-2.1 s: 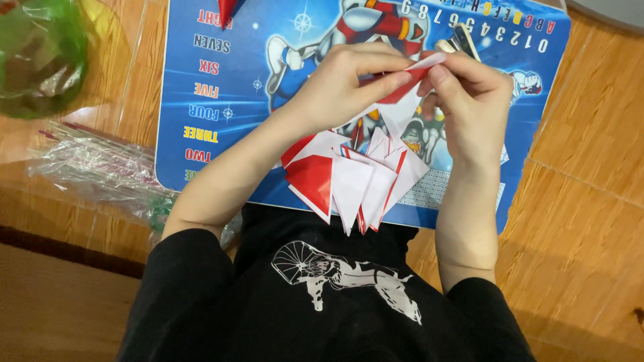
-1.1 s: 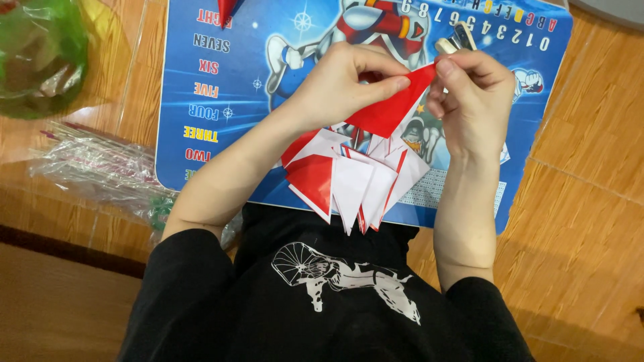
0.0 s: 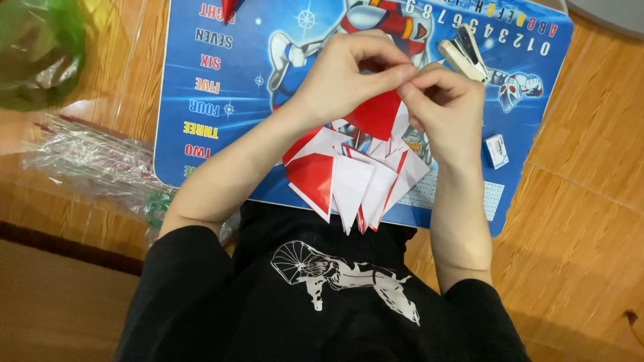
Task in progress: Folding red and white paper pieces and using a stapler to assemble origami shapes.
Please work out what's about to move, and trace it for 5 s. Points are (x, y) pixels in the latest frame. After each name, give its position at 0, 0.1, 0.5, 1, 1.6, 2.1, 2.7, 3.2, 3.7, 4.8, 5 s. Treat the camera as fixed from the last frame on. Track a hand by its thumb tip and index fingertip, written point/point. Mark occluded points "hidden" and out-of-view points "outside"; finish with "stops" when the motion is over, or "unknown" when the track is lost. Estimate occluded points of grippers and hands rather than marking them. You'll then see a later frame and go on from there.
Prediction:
red and white folding paper: (380, 111) (379, 106) (362, 68) (417, 39) (383, 67) (403, 57) (399, 24) (400, 28) (393, 41) stops
left hand: (404, 72)/(408, 65) (401, 58)/(402, 56) outside/(358, 17) (390, 55)/(389, 56) (388, 34)/(390, 16) (368, 10)/(368, 4) (390, 89)/(388, 39) (379, 66)/(370, 27) (375, 50)/(369, 45) (374, 32)/(370, 27) (373, 32)/(370, 26)
right hand: (405, 86)/(409, 88) (401, 86)/(404, 87) (397, 92)/(401, 95) (448, 53)/(444, 62) (421, 82)/(420, 82) (443, 69)/(445, 69) (406, 69)/(406, 58) (404, 61)/(409, 56) (410, 42)/(415, 42) (407, 59)/(413, 36) (407, 60)/(413, 36)

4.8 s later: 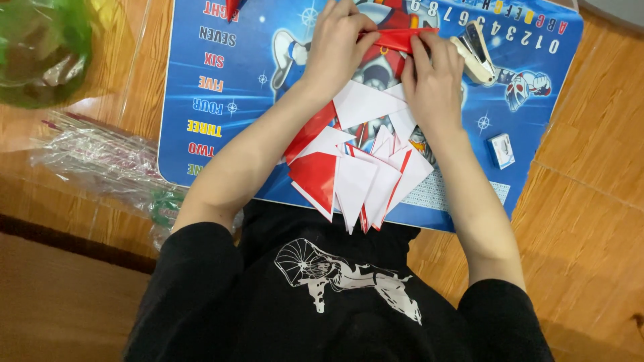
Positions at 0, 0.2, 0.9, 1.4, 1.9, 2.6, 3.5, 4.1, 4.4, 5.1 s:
left hand: (375, 34)/(372, 28) (374, 34)/(371, 28) (373, 32)/(368, 28) (376, 33)/(371, 26) (364, 30)/(356, 28) (384, 71)/(386, 38) (396, 92)/(385, 39) (395, 93)/(384, 41) (386, 93)/(373, 43) (386, 91)/(371, 36)
right hand: (409, 61)/(414, 38) (408, 62)/(414, 37) (410, 62)/(415, 36) (382, 66)/(393, 32) (383, 65)/(395, 28) (392, 64)/(394, 28) (393, 69)/(397, 27) (405, 80)/(410, 51) (410, 74)/(412, 54) (419, 72)/(416, 56)

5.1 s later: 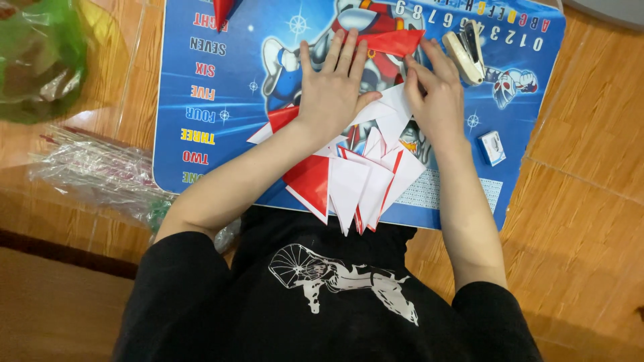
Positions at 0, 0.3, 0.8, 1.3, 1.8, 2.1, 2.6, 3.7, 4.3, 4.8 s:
red and white folding paper: (388, 42) (402, 39) (422, 33) (416, 44) (423, 57) (422, 62) (413, 73) (419, 50) (448, 53) (460, 53)
left hand: (380, 93)/(362, 40) (377, 56)/(382, 20) (407, 61)/(412, 34) (409, 41)/(400, 4) (429, 54)/(425, 39) (419, 46)/(426, 24) (408, 67)/(410, 59) (410, 72)/(411, 61) (408, 72)/(413, 52) (414, 77)/(420, 59)
right hand: (411, 73)/(408, 58) (412, 75)/(418, 47) (419, 61)/(425, 43) (427, 52)/(453, 35) (431, 59)/(441, 55) (428, 62)/(436, 55) (417, 76)/(425, 73) (428, 71)/(422, 60) (422, 78)/(449, 62) (428, 75)/(464, 46)

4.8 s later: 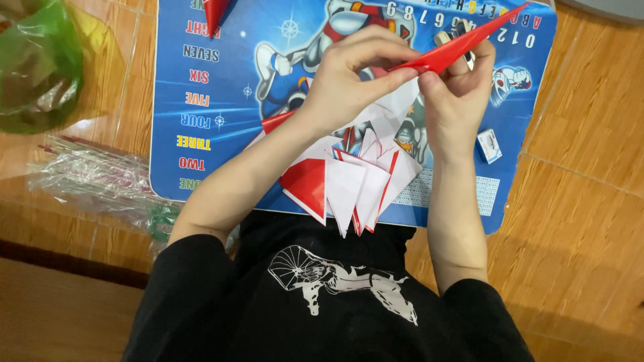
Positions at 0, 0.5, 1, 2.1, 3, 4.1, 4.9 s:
red and white folding paper: (453, 50) (467, 54) (468, 55) (460, 69) (395, 16) (434, 66) (438, 71)
cream stapler: (456, 54) (456, 54) (456, 54) (456, 54) (462, 44) (417, 92) (422, 91)
left hand: (407, 76)/(413, 58) (416, 93)/(427, 66) (415, 88)/(426, 66) (409, 74)/(414, 61) (366, 20)/(371, 12) (397, 64)/(399, 52) (398, 93)/(404, 61)
right hand: (421, 73)/(457, 43) (447, 70)/(435, 72) (442, 73)/(433, 71) (424, 73)/(422, 74) (449, 50)/(469, 32) (405, 103)/(415, 69) (407, 101)/(423, 71)

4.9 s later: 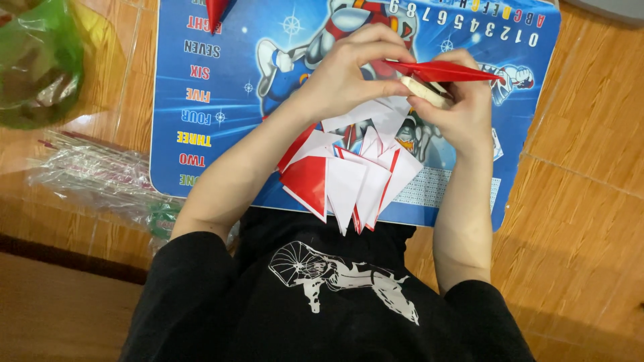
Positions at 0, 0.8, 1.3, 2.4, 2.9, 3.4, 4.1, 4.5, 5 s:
red and white folding paper: (443, 71) (425, 33) (425, 19) (442, 74) (441, 66) (436, 62) (439, 70) hidden hidden
cream stapler: (428, 92) (435, 71) (452, 57) (459, 57) stops
stack of red folded paper cones: (216, 11) (216, 11) (216, 11) (216, 11) outside (393, 35) (427, 83) (415, 48) (399, 47)
left hand: (402, 93)/(408, 61) (395, 66)/(400, 27) (390, 42)/(397, 24) (414, 89)/(414, 78) (244, 2)/outside (361, 53)/(363, 18) (404, 88)/(419, 56) (406, 75)/(405, 34) (404, 84)/(394, 38)
right hand: (410, 101)/(428, 71) (430, 86)/(434, 57) (443, 64)/(468, 41) (464, 60)/(456, 71) (473, 51)/(469, 56) (464, 49)/(463, 53) (451, 60)/(461, 62) (449, 66)/(454, 43) (417, 76)/(429, 58)

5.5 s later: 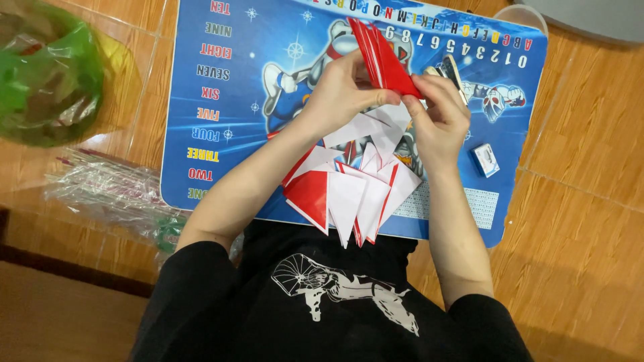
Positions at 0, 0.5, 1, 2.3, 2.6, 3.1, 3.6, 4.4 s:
stack of red folded paper cones: (384, 63) (239, 25) (248, 25) stops
red and white folding paper: (354, 129) (354, 129) (347, 113) (353, 86) (360, 78) (367, 79) (382, 73) (395, 93)
left hand: (396, 100)/(392, 59) (256, 28)/(235, 10) (275, 22)/(260, 8) (341, 66)/(335, 62) (346, 69)/(340, 65) (348, 68)/(354, 63) (374, 112)/(373, 62) (370, 106)/(374, 52)
right hand: (403, 98)/(414, 79) (375, 114)/(379, 91) (358, 135)/(364, 104) (380, 115)/(377, 109) (388, 108)/(386, 107) (358, 120)/(368, 97) (376, 109)/(393, 78) (370, 112)/(387, 84)

